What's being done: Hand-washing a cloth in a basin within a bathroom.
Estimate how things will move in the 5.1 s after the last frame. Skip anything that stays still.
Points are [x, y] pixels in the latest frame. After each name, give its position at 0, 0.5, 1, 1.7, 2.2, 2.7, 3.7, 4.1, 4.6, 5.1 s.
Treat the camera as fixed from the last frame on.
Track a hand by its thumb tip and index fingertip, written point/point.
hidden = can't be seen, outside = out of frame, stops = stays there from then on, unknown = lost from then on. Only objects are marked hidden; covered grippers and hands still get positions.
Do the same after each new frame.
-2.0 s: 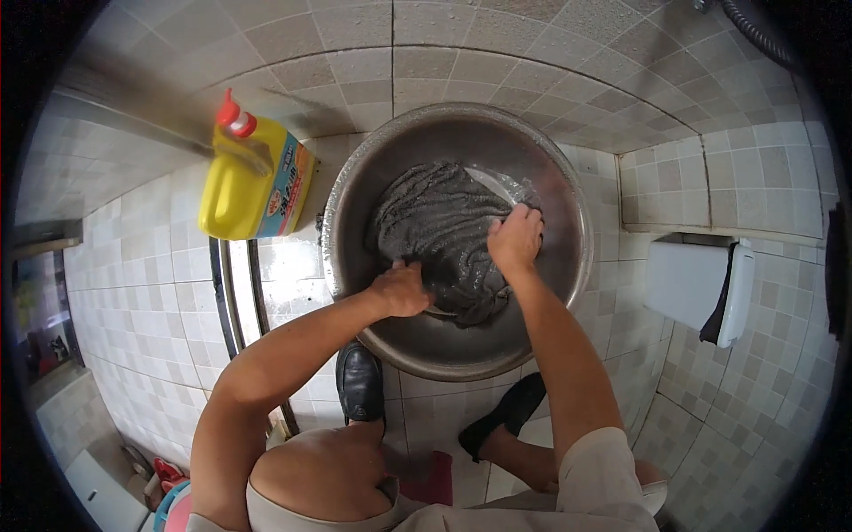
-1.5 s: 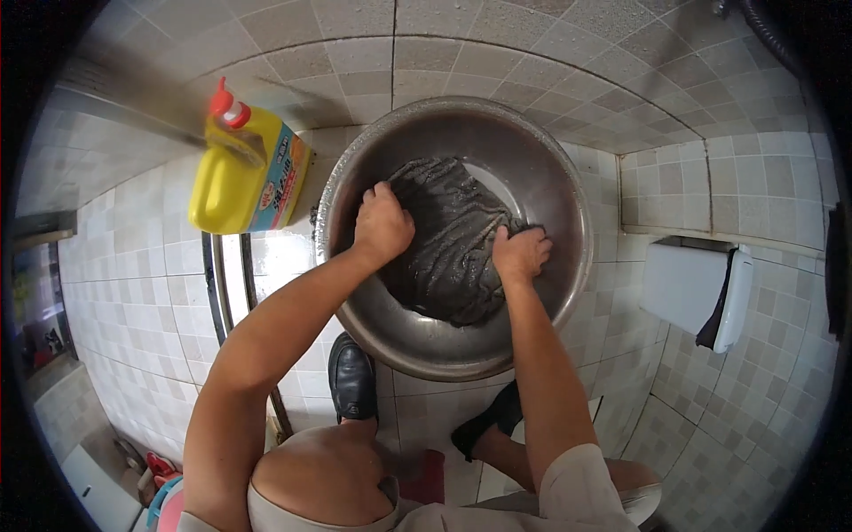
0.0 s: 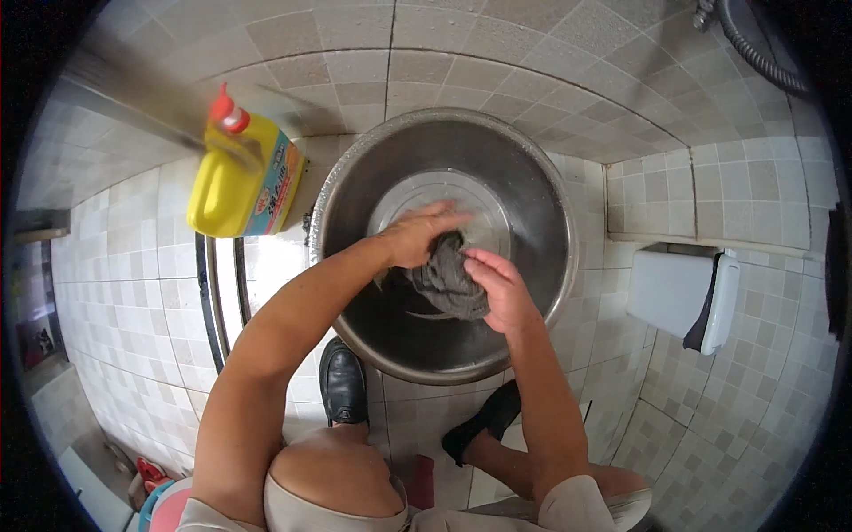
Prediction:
dark gray cloth: [447, 278] [460, 269] [453, 262] [395, 235] [428, 262] [405, 249] [430, 250] [382, 245] [423, 259] [368, 243]
left hand: [434, 239]/[456, 214] [418, 254]/[415, 234] [419, 217]/[418, 207] [396, 230]/[420, 249] [415, 250]/[435, 259] [390, 228]/[401, 247] [397, 233]/[384, 238] [381, 207]/[402, 228] [414, 236]/[410, 240] [372, 201]/[397, 223]
right hand: [476, 259]/[462, 252] [512, 300]/[511, 278] [512, 282]/[507, 261] [407, 250]/[409, 258] [434, 251]/[433, 261] [423, 244]/[422, 245] [474, 243]/[481, 242] [357, 270]/[357, 281] [464, 246]/[467, 252] [361, 263]/[364, 270]

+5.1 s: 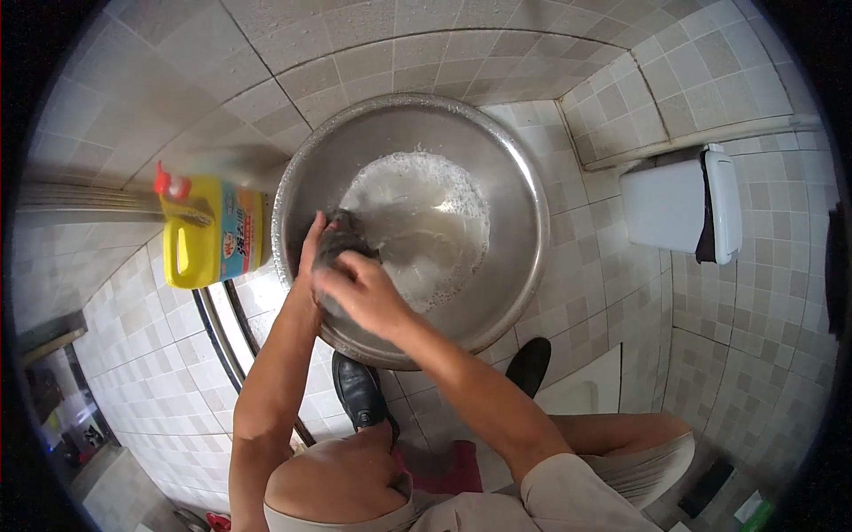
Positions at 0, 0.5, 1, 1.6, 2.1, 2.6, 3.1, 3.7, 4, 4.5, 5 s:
dark gray cloth: [339, 249] [401, 263] [357, 248] [414, 257] [354, 254] [381, 268] [394, 247] [394, 224] [360, 240] [402, 260] [408, 254]
left hand: [335, 209]/[365, 221] [391, 233]/[406, 241] [352, 213]/[383, 228] [390, 237]/[397, 241] [347, 218]/[371, 221] [366, 240]/[388, 241] [388, 231]/[404, 235] [376, 235]/[383, 243] [358, 231]/[380, 231] [381, 242]/[399, 240] [388, 231]/[391, 237]
right hand: [332, 269]/[341, 275] [428, 237]/[433, 242] [362, 248]/[361, 254] [445, 231]/[453, 232] [348, 278]/[349, 277] [390, 245]/[387, 257] [422, 247]/[419, 246] [390, 252]/[402, 240] [348, 272]/[362, 265] [410, 231]/[416, 237] [441, 228]/[447, 235]

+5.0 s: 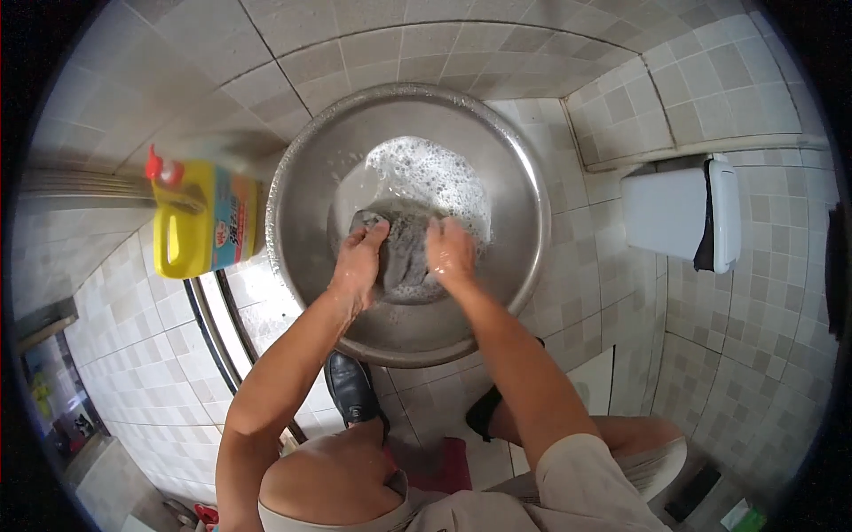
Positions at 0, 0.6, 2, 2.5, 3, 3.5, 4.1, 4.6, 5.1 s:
dark gray cloth: [403, 250] [354, 258] [351, 230] [372, 264] [386, 260] [398, 228] [409, 257] [377, 220] [374, 260]
left hand: [384, 225]/[386, 231] [341, 196]/[376, 209] [349, 193]/[378, 207] [371, 226]/[392, 232] [390, 220]/[401, 226] [375, 214]/[381, 232] [403, 226]/[420, 230] [359, 217]/[372, 228] [378, 229]/[397, 233]
right hand: [438, 224]/[444, 231] [356, 264]/[350, 263] [346, 273]/[349, 267] [378, 228]/[381, 237] [411, 230]/[413, 241] [401, 222]/[408, 216] [439, 231]/[435, 234] [399, 221]/[404, 223] [393, 235]/[397, 252]

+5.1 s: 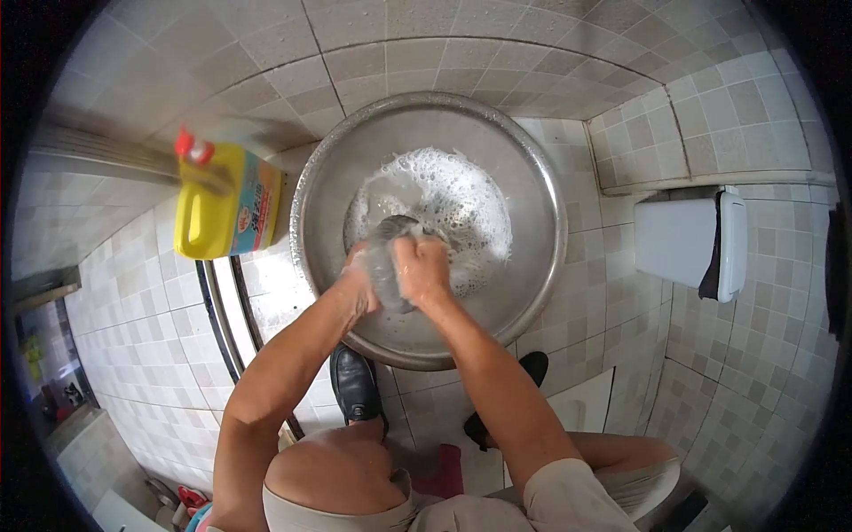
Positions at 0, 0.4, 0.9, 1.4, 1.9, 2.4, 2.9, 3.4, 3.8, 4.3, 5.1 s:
dark gray cloth: [383, 262] [407, 257] [389, 236] [382, 259] [406, 261] [387, 225] [408, 252] [385, 246] [435, 242] [372, 249] [424, 250]
left hand: [390, 232]/[408, 237] [409, 238]/[418, 240] [382, 216]/[386, 235] [386, 233]/[402, 237] [393, 231]/[405, 238] [385, 222]/[404, 240] [390, 233]/[404, 235] [388, 235]/[410, 236] [402, 242]/[393, 246] [359, 206]/[391, 217] [394, 233]/[397, 234]
right hand: [405, 239]/[407, 256] [419, 241]/[417, 249] [402, 234]/[411, 225] [392, 236]/[392, 247] [429, 227]/[432, 233] [381, 255]/[387, 248] [426, 236]/[420, 241] [407, 260]/[404, 267] [482, 223]/[490, 224] [369, 281]/[366, 284] [452, 231]/[458, 239]

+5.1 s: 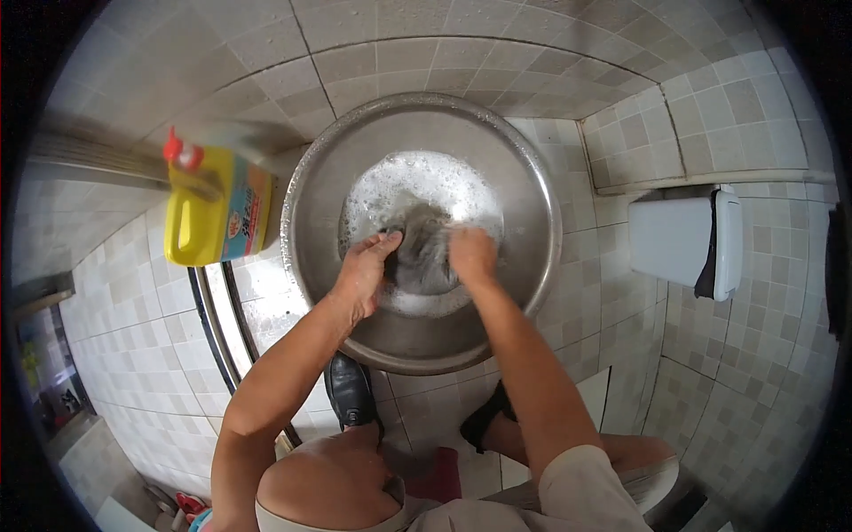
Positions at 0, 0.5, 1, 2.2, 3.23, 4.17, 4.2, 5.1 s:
dark gray cloth: [422, 253] [366, 251] [384, 261] [387, 247] [417, 242] [430, 242] [426, 239] [359, 255]
left hand: [391, 236]/[394, 236] [353, 204]/[384, 220] [377, 231]/[395, 233] [376, 213]/[382, 232] [379, 218]/[373, 224] [397, 222]/[400, 228] [391, 222]/[394, 225] [363, 230]/[386, 234]
right hand: [450, 233]/[456, 241] [377, 255]/[371, 254] [397, 227]/[400, 235] [379, 237]/[381, 237] [467, 237]/[483, 222] [469, 237]/[475, 235] [474, 234]/[482, 232] [380, 257]/[384, 250]

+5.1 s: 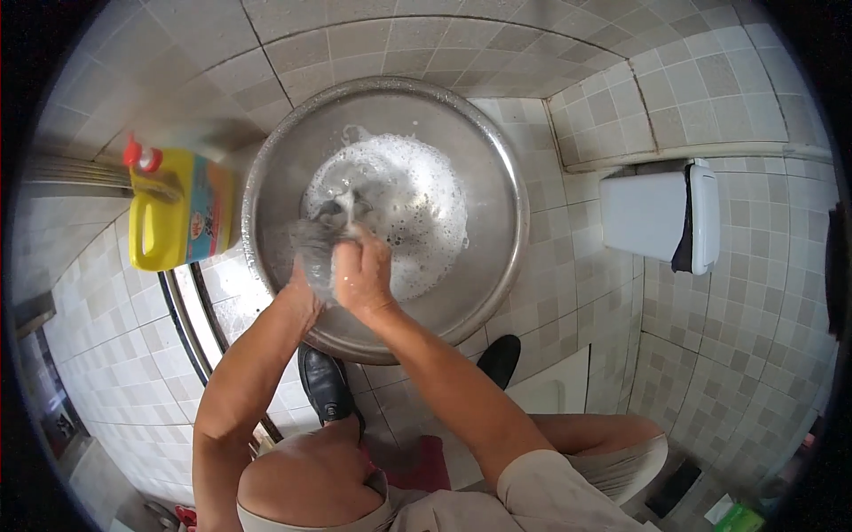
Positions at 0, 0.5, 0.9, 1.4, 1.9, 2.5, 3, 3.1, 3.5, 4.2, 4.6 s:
dark gray cloth: [322, 246] [380, 221] [319, 229] [355, 243] [351, 210] [317, 221] [364, 209] [347, 209] [312, 245] [366, 239] [316, 247]
left hand: [326, 221]/[349, 224] [342, 219]/[343, 216] [303, 191]/[334, 200] [339, 222]/[357, 227] [316, 213]/[324, 227] [321, 233]/[347, 230] [325, 210]/[321, 218] [326, 213]/[329, 225] [315, 202]/[338, 215] [333, 213]/[323, 194] [314, 199]/[340, 211]
right hand: [342, 246]/[346, 240] [436, 220]/[459, 210] [314, 255]/[309, 249] [374, 225]/[374, 227] [350, 232]/[359, 221] [300, 244]/[313, 241] [415, 213]/[436, 192] [375, 230]/[389, 215] [296, 276]/[304, 284] [413, 235]/[431, 231] [327, 248]/[329, 256]

